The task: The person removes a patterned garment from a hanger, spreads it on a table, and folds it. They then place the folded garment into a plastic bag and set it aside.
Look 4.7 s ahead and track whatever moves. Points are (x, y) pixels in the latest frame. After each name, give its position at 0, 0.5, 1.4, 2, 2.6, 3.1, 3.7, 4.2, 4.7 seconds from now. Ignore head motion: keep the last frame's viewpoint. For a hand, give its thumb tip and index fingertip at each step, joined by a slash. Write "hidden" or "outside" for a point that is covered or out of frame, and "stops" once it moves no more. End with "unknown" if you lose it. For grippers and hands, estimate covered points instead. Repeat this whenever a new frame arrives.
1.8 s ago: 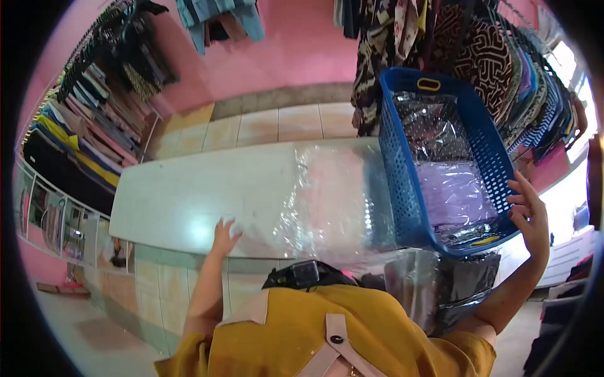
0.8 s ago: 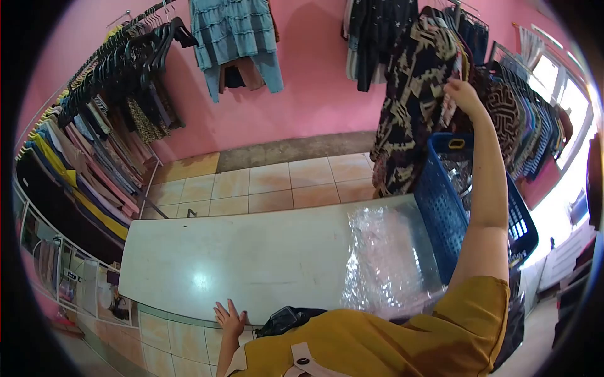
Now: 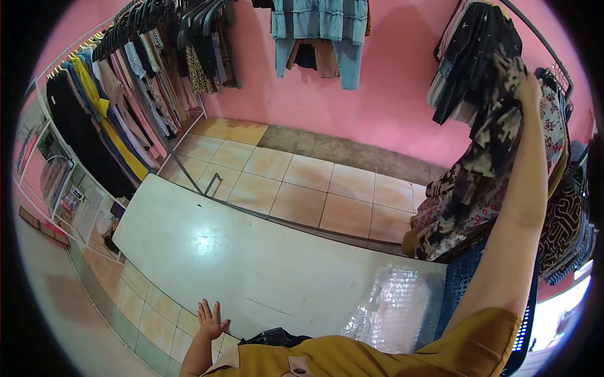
navy patterned shirt: (481, 156) (391, 150) (178, 234) (203, 263) (232, 294) (229, 294) (228, 290) (219, 289) (224, 288)
black clothes hanger: (510, 64) (412, 87) (122, 208) (149, 213) (200, 257) (204, 257) (193, 252) (173, 232) (174, 253)
right hand: (520, 70)/(526, 73) (424, 171)/(423, 166) (201, 253)/(206, 235) (214, 270)/(225, 269) (251, 295)/(257, 298) (254, 287)/(258, 291) (246, 286)/(252, 277) (252, 297)/(255, 296) (227, 278)/(232, 278)

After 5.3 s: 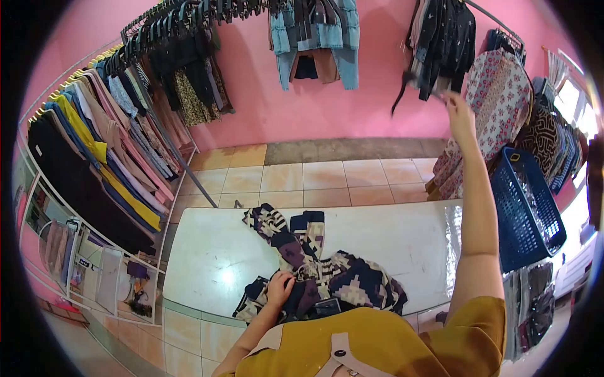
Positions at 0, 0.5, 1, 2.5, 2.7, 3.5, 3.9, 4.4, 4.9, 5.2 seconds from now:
navy patterned shirt: (330, 283) (327, 283) (326, 288) (342, 267) (335, 274) (326, 281) (319, 283) (283, 280) (265, 287) (265, 287)
navy patterned pants: (288, 234) (288, 234) (288, 234) (288, 234) (288, 234) (288, 234) (291, 238) (410, 257) (415, 268) (413, 262)
left hand: (294, 279)/(291, 276) (291, 278)/(291, 277) (291, 282)/(288, 279) (272, 295)/(271, 282) (294, 296)/(294, 281) (266, 262)/(271, 259) (292, 269)/(284, 260) (253, 271)/(252, 260) (208, 278)/(198, 266) (274, 314)/(275, 292)
right hand: (449, 101)/(446, 95) outside (416, 35)/(394, 27) (443, 208)/(443, 198) (359, 273)/(346, 253) (384, 271)/(379, 257) (378, 270)/(375, 259) (490, 205)/(482, 193) (475, 210)/(474, 201) (404, 269)/(407, 248)

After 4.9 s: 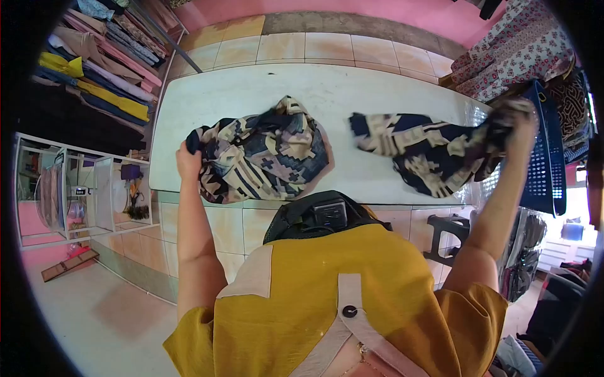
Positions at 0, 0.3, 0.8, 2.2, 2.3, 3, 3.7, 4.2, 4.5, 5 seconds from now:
navy patterned shirt: (260, 156) (259, 152) (280, 150) (284, 148) (286, 152) (284, 134) (326, 54) (299, 119) (290, 113) (272, 122)
navy patterned pants: (444, 149) (431, 145) (442, 151) (442, 151) (442, 151) (442, 151) (442, 151) (442, 151) (448, 153) (451, 153)
left hand: (194, 153)/(183, 141) (269, 188)/(271, 158) (282, 140)/(278, 130) (283, 169)/(269, 153) (283, 168)/(269, 152) (223, 144)/(215, 132) (161, 12)/outside (205, 125)/(200, 105) (276, 198)/(280, 170) (220, 206)/(227, 205)
right hand: (514, 113)/(514, 102) (417, 152)/(424, 129) (331, 152)/(336, 120) (383, 98)/(387, 87) (354, 116)/(355, 104) (355, 84)/(362, 86) (483, 22)/(484, 12) (391, 132)/(383, 118) (415, 143)/(415, 129) (366, 129)/(375, 116)

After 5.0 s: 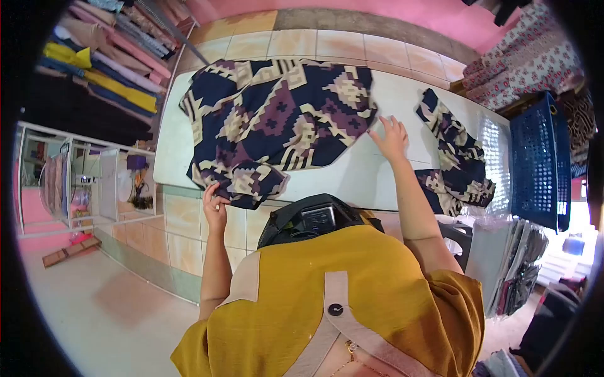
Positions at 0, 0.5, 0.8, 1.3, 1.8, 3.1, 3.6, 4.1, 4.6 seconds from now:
navy patterned shirt: (278, 121) (264, 125) (290, 129) (290, 135) (309, 117) (269, 131) (273, 138) (269, 137) (271, 143)
left hand: (223, 203)/(229, 202) (214, 187)/(211, 188) (202, 196)/(203, 196) (192, 197)/(198, 205) (144, 176)/(155, 170) (179, 165)/(183, 167) (172, 166)/(184, 170) (176, 167)/(184, 171) (181, 172)/(189, 178)
right hand: (373, 133)/(383, 119) (374, 111)/(379, 108) (435, 114)/(432, 113) (393, 156)/(395, 153) (473, 133)/(470, 130) (392, 186)/(393, 182) (388, 187)/(390, 190) (398, 170)/(396, 166) (418, 201)/(415, 196)

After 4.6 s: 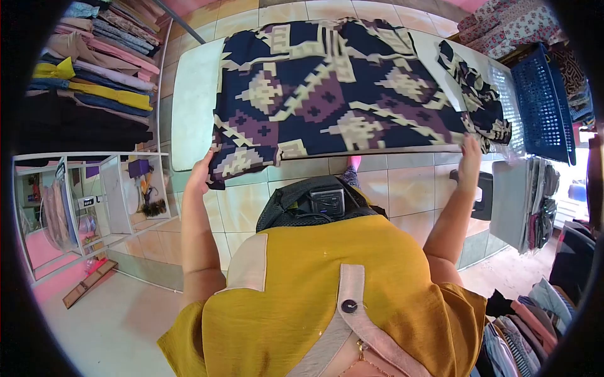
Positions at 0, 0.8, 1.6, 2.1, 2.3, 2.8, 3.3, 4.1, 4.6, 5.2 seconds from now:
navy patterned shirt: (326, 94) outside (309, 105) (304, 101) (305, 83) (312, 66) (295, 31) (298, 55) outside (326, 66)
left hand: (212, 150)/(220, 155) (91, 63)/(103, 48) (211, 185)/(213, 175) (210, 182)/(211, 174) (193, 125)/(202, 127) (219, 129)/(212, 125) (168, 63)/(173, 66) (125, 23)/(129, 21) unknown
right hand: (466, 136)/(461, 133) (545, 93)/(545, 86) (440, 171)/(441, 161) (447, 176)/(448, 165) (459, 121)/(453, 113) (426, 124)/(431, 121) (460, 42)/(456, 44) (483, 19)/(479, 18) unknown

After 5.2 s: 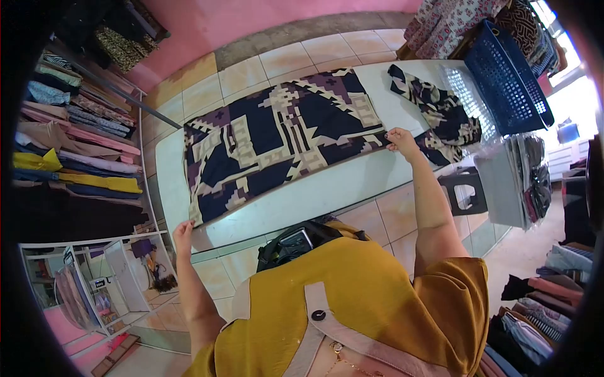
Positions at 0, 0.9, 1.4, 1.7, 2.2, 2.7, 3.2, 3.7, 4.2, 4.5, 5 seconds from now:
navy patterned shirt: (283, 137) (269, 163) (257, 160) (258, 159) (233, 169) (247, 164) (274, 149) (290, 141) (293, 182) (277, 190) (266, 197)
left hand: (189, 223)/(191, 222) (222, 229)/(208, 214) (198, 209)/(191, 199) (194, 184)/(187, 177) (193, 228)/(192, 225) (186, 214)/(186, 205) (194, 126)/(192, 135) (159, 183)/(154, 171) (199, 251)/(200, 249) (213, 246)/(214, 243) (224, 259)/(216, 248)
right hand: (387, 136)/(387, 136) (360, 161)/(366, 142) (286, 142)/(284, 138) (233, 156)/(241, 151) (248, 222)/(240, 213) (249, 210)/(238, 189) (349, 76)/(347, 69) (384, 92)/(380, 87) (396, 164)/(387, 154) (351, 171)/(347, 158) (242, 221)/(246, 210)

